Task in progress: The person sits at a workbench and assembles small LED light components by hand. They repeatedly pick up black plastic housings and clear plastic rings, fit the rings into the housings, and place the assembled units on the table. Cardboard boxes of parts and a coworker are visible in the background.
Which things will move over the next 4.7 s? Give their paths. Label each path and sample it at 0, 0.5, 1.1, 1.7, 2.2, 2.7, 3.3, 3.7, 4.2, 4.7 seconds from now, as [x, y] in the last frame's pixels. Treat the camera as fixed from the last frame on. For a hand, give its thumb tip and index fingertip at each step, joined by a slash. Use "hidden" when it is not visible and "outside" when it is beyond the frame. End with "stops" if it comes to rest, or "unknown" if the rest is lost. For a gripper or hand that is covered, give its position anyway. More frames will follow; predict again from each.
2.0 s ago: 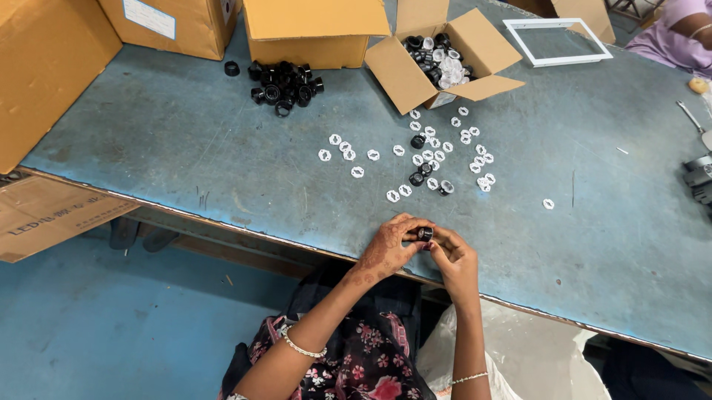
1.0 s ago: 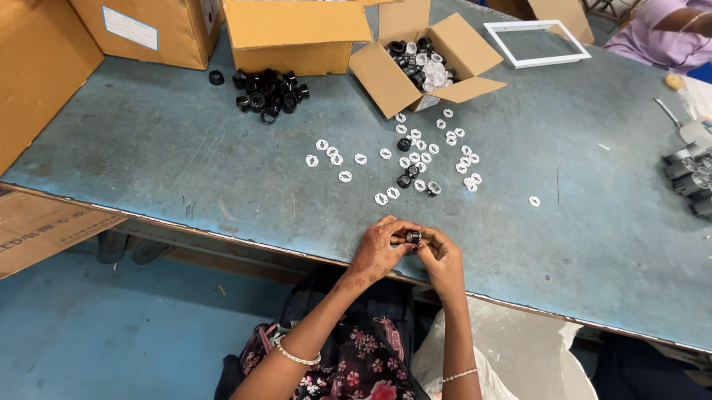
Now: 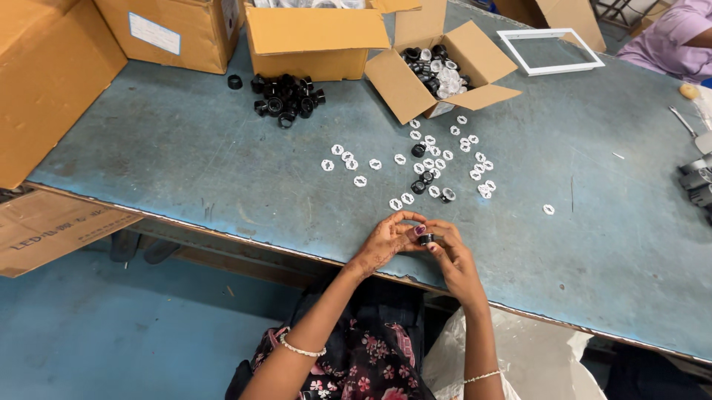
black housing with clear ring: [425, 238] [403, 215] [405, 222] [406, 230] [410, 227] [413, 230] [412, 224] [411, 221] [411, 224] [418, 237]
left hand: [420, 233]/[424, 220] [393, 208]/[409, 203] [411, 224]/[410, 211] [421, 234]/[415, 219] [423, 236]/[415, 219] [425, 238]/[417, 220] [421, 232]/[415, 214] [419, 230]/[413, 212] [422, 232]/[415, 215] [422, 248]/[423, 227]
right hand: [430, 245]/[422, 234] [407, 237]/[408, 219] [420, 235]/[409, 224] [421, 233]/[412, 228] [433, 230]/[419, 230] [433, 233]/[415, 230] [431, 231]/[416, 226] [428, 235]/[417, 227] [428, 235]/[415, 229] [425, 243]/[422, 233]

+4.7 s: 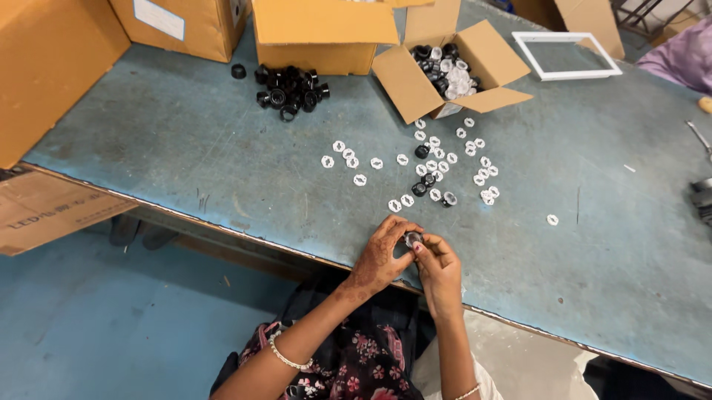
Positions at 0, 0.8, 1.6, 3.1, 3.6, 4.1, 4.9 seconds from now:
black housing with clear ring: [413, 240] [422, 242] [420, 252] stops
left hand: [416, 252]/[418, 230] [425, 253]/[427, 234] [424, 266]/[422, 250] [431, 265]/[427, 245] [434, 266]/[429, 247] [387, 292]/[392, 261] [351, 348]/[361, 327]
right hand: [420, 246]/[418, 236] [437, 247]/[427, 240] [430, 262]/[423, 245] [438, 255]/[424, 244] [439, 258]/[425, 244] [433, 261]/[422, 243] [431, 260]/[417, 246]

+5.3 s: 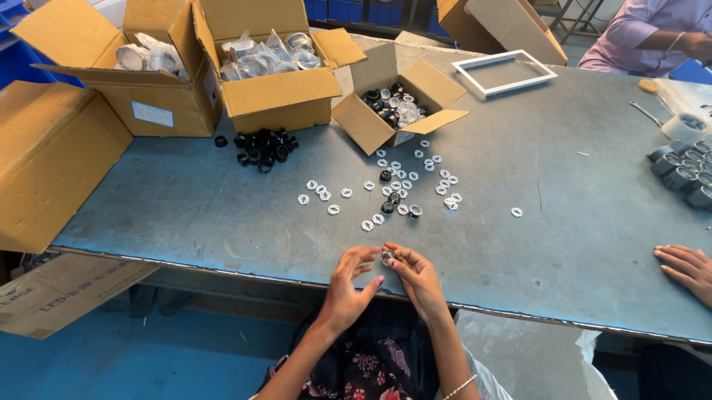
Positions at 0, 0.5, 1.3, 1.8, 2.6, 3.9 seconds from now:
black housing with clear ring: [388, 257] [384, 255] [382, 252] [382, 254] [404, 303] hidden
left hand: [381, 279]/[379, 251] [392, 260]/[389, 243] [393, 260]/[389, 245] [390, 262]/[386, 238] [412, 315]/[405, 285] [309, 161]/[303, 140]
right hand: [394, 263]/[389, 257] [398, 257]/[389, 254] [393, 260]/[384, 249] [392, 259]/[385, 255] [412, 317]/[408, 297] [409, 251]/[407, 244]

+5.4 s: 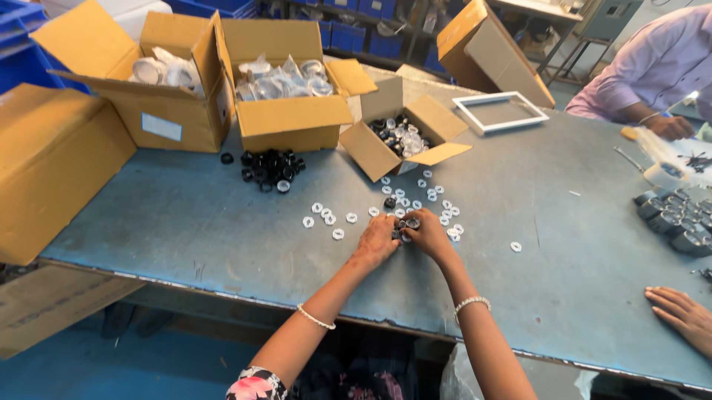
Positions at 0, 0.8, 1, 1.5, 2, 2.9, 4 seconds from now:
black housing with clear ring: [412, 223] [395, 209] [397, 210] [397, 216] [397, 214] [397, 205] [389, 202]
bunch of black housings: [397, 229] hidden hidden hidden [372, 209] [372, 208] [364, 205]
left hand: [401, 242]/[396, 228] [370, 204]/[375, 205] [371, 206]/[376, 206] [374, 207]/[377, 204] [386, 214]/[384, 209] [392, 213]/[389, 204] [381, 203]/[383, 201]
right hand: [404, 230]/[405, 218] [378, 212]/[380, 205] [378, 214]/[378, 211] [379, 217]/[381, 205] [383, 214]/[391, 200] [388, 212]/[398, 208] [391, 208]/[392, 195]

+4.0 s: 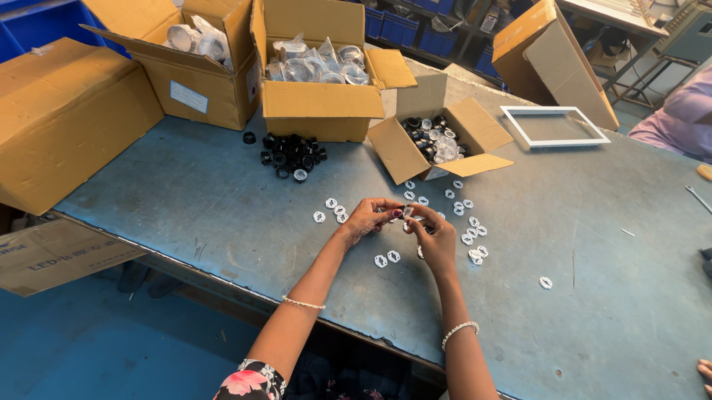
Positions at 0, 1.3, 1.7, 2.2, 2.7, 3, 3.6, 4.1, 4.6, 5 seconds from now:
black housing with clear ring: [407, 213] [417, 211] [403, 208] [402, 210] [402, 208] [404, 209] [399, 208] [391, 202] [384, 204] hidden
black plastic housing: [408, 210] [408, 210] [408, 210] [408, 210] [408, 210] [408, 210] [408, 210] [408, 210] [410, 208] [387, 201]
clear plastic ring: [408, 211] [418, 211] [405, 207] [404, 210] [404, 208] [406, 209] [431, 206] hidden hidden hidden
left hand: [399, 212]/[401, 210] [388, 199]/[388, 203] [394, 204]/[403, 212] [397, 208]/[401, 211] [398, 213]/[402, 204] [398, 214]/[403, 204] [395, 207]/[402, 208] [383, 200]/[391, 202] [371, 189]/[388, 197] [374, 188]/[394, 197]
right hand: [408, 220]/[411, 206] [411, 216]/[414, 199] [400, 217]/[397, 200] [405, 220]/[406, 205] [405, 219]/[408, 205] [407, 219]/[409, 207] [426, 212]/[433, 201] [453, 154]/[466, 144] [404, 211]/[407, 200] [387, 210]/[387, 187]

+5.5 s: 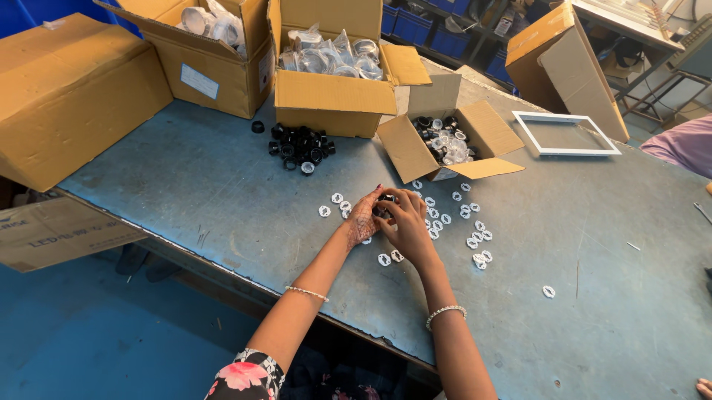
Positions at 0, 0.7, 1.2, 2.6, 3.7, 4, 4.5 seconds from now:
black plastic housing: [388, 200] [404, 201] stops
left hand: [378, 185]/[393, 192] [396, 198]/[404, 195] [404, 209]/[405, 199] [401, 204]/[405, 198] stops
right hand: [376, 222]/[377, 206] [410, 198]/[407, 192] [411, 202]/[405, 206] [408, 211]/[408, 196] stops

